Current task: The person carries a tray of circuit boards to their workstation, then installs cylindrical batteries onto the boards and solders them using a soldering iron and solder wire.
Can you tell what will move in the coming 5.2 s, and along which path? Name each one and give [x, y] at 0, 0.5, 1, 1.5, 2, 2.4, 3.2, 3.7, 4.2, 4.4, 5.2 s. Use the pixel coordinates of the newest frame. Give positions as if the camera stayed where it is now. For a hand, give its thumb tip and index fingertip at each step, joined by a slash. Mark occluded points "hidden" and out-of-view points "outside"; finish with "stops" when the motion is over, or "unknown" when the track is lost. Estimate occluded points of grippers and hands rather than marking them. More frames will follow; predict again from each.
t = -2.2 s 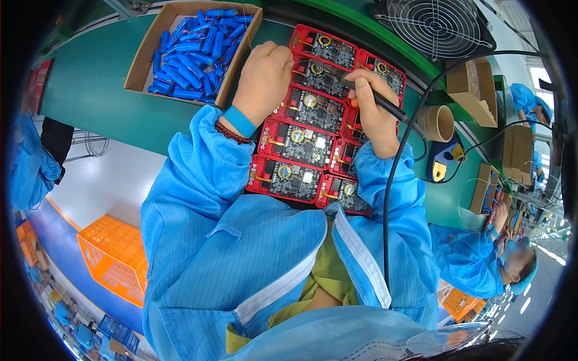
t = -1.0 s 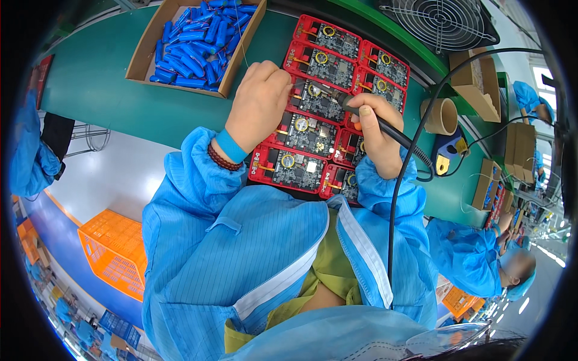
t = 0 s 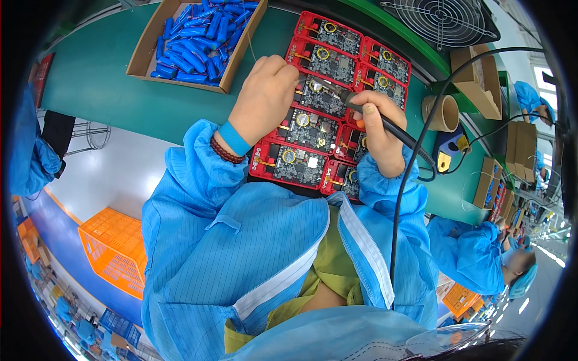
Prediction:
soldering iron: [377, 117] [367, 157] [357, 153] [357, 151] [365, 160] [357, 197] [337, 194] [336, 195] [381, 181] [365, 187] [338, 190]
solder wire: [252, 45] [231, 80] [237, 76] [242, 73] [233, 79] [274, 146] [234, 104] [240, 101] [213, 77] [227, 79] [241, 98]
left hand: [293, 82]/[293, 77] [274, 121]/[277, 116] [274, 123]/[277, 118] [277, 120]/[280, 116] [274, 121]/[275, 117] [259, 159]/[264, 152] [258, 165]/[265, 159] [261, 166]/[267, 159] [251, 138]/[253, 132] [264, 143]/[265, 139] [261, 164]/[268, 158]
right hand: [365, 105]/[354, 99] [355, 154]/[350, 145] [345, 146]/[339, 137] [344, 144]/[338, 137] [355, 159]/[350, 149] [355, 203]/[349, 189] [323, 195]/[321, 184] [322, 195]/[321, 185] [389, 195]/[374, 167] [366, 192]/[356, 177] [330, 195]/[327, 184]

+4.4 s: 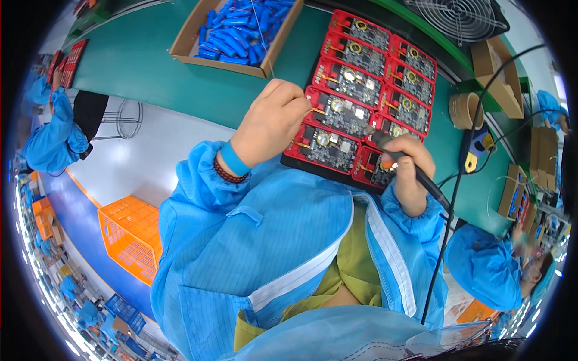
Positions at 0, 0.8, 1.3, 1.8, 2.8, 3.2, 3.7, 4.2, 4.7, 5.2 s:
soldering iron: [397, 153] [372, 157] [397, 142] [440, 157] [431, 146] [445, 152] [431, 136] [428, 148] [426, 145] [471, 153]
solder wire: [267, 60] [279, 79] [268, 67] [240, 40] [314, 11] stops
blue cylindrical battery: hidden hidden hidden hidden hidden [244, 6] [393, 145] [376, 160] hidden hidden
left hand: [303, 111]/[304, 106] [297, 135]/[305, 128] [298, 120]/[305, 112] [265, 74]/[271, 61] [239, 36]/[247, 26] [241, 16]/[243, 16] [401, 114]/[401, 121] [401, 146]/[399, 150] [405, 136]/[407, 134] [375, 91]/[373, 92]
right hand: [399, 157]/[389, 145] [364, 161]/[361, 151] [391, 149]/[382, 135] [451, 166]/[434, 148] [437, 150]/[422, 139] [457, 163]/[434, 144] [408, 136]/[423, 116] [409, 150]/[422, 140] [414, 147]/[423, 134] [462, 144]/[471, 141]

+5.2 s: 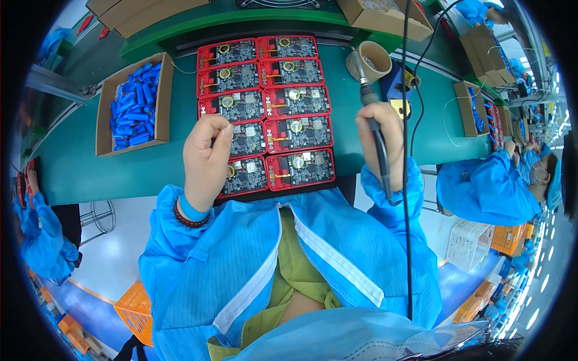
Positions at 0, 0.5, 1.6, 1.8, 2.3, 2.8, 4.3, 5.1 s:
soldering iron: [373, 122] [408, 81] [257, 194] [253, 192] [252, 189] [252, 185] [279, 170] [318, 169]
left hand: [230, 131]/[230, 132] [226, 138]/[226, 139] [206, 186]/[205, 186] [206, 187]/[203, 186] [206, 185]/[204, 184] [207, 186]/[206, 183] [201, 189]/[200, 187] [129, 128]/[131, 113]
right hand: [359, 118]/[362, 111] [388, 69]/[395, 60] [252, 210]/[253, 198] [245, 207]/[246, 194] [243, 201]/[245, 191] [244, 195]/[247, 187] [288, 185]/[277, 165] [328, 179]/[308, 158]

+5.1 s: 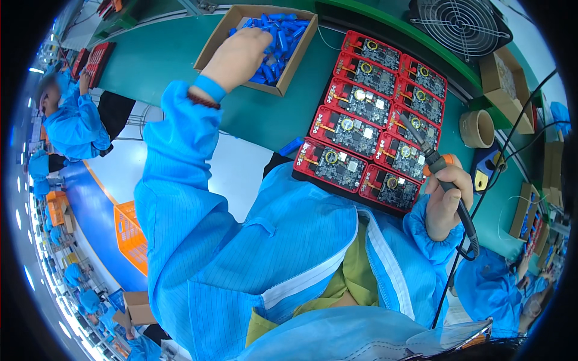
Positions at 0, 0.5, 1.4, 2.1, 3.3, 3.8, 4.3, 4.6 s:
soldering iron: [446, 183] [445, 171] [450, 165] [429, 153] [438, 166] [476, 168] [442, 163] [446, 166]
blue cylindrical battery: hidden [332, 71] [359, 100] [383, 170] hidden hidden hidden hidden
left hand: [260, 51]/[270, 40] [322, 68]/[329, 57] [346, 89]/[352, 81] [396, 146]/[397, 148] [415, 154]/[419, 152] [405, 134]/[405, 134] [417, 148]/[420, 144] [406, 131]/[410, 128]
right hand: [455, 193]/[438, 171] [448, 183]/[434, 162] [444, 172]/[438, 155] [407, 153]/[418, 138] [427, 174]/[431, 155] [463, 160]/[470, 160] [424, 156]/[438, 147] [442, 164]/[449, 156]

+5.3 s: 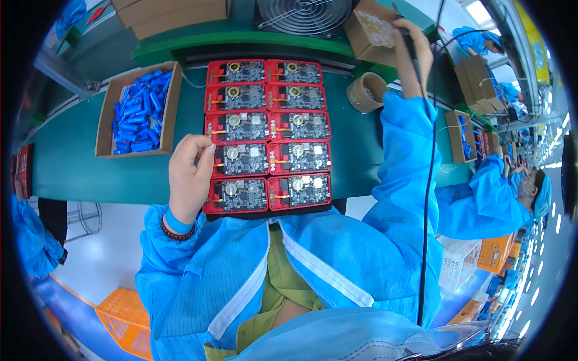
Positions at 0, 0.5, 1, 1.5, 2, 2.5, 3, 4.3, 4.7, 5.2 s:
soldering iron: [410, 47] [287, 143] [267, 146] [269, 147] [273, 146] [271, 148] [346, 142] [389, 142] [351, 159] [301, 151]
blue cylindrical battery: hidden hidden hidden hidden hidden hidden hidden hidden [198, 139] [271, 159]
left hand: [211, 148]/[209, 146] [215, 135]/[212, 135] [214, 142]/[211, 143] [215, 144]/[212, 143] [216, 145]/[213, 145] [215, 146]/[214, 145] [219, 145]/[217, 145] [128, 108]/[131, 95] [192, 140]/[198, 126] [265, 148]/[267, 148]
right hand: [397, 32]/[400, 24] [277, 145]/[276, 145] [253, 149]/[256, 150] [257, 151]/[258, 150] [259, 148]/[259, 148] [255, 150]/[257, 150] [348, 141]/[333, 136] [380, 149]/[382, 140] [332, 164]/[335, 153] [283, 159]/[283, 143]

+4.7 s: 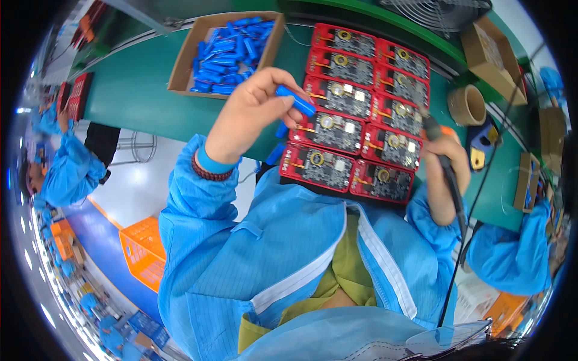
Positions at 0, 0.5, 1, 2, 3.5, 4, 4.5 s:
soldering iron: [443, 160] [400, 139] [412, 142] [516, 79] [381, 91] [380, 90] [395, 94]
blue cylindrical battery: [296, 101] [364, 139] [356, 162] hidden hidden hidden hidden
left hand: [290, 100]/[299, 88] [364, 126]/[365, 126] [378, 134]/[373, 140] [315, 97]/[313, 97] [314, 77]/[311, 76] unknown
right hand: [425, 159]/[431, 150] [379, 142]/[387, 127] [389, 145]/[398, 131] [503, 59]/[501, 50] [372, 84]/[364, 88] [368, 82]/[361, 87] [392, 89]/[381, 91]

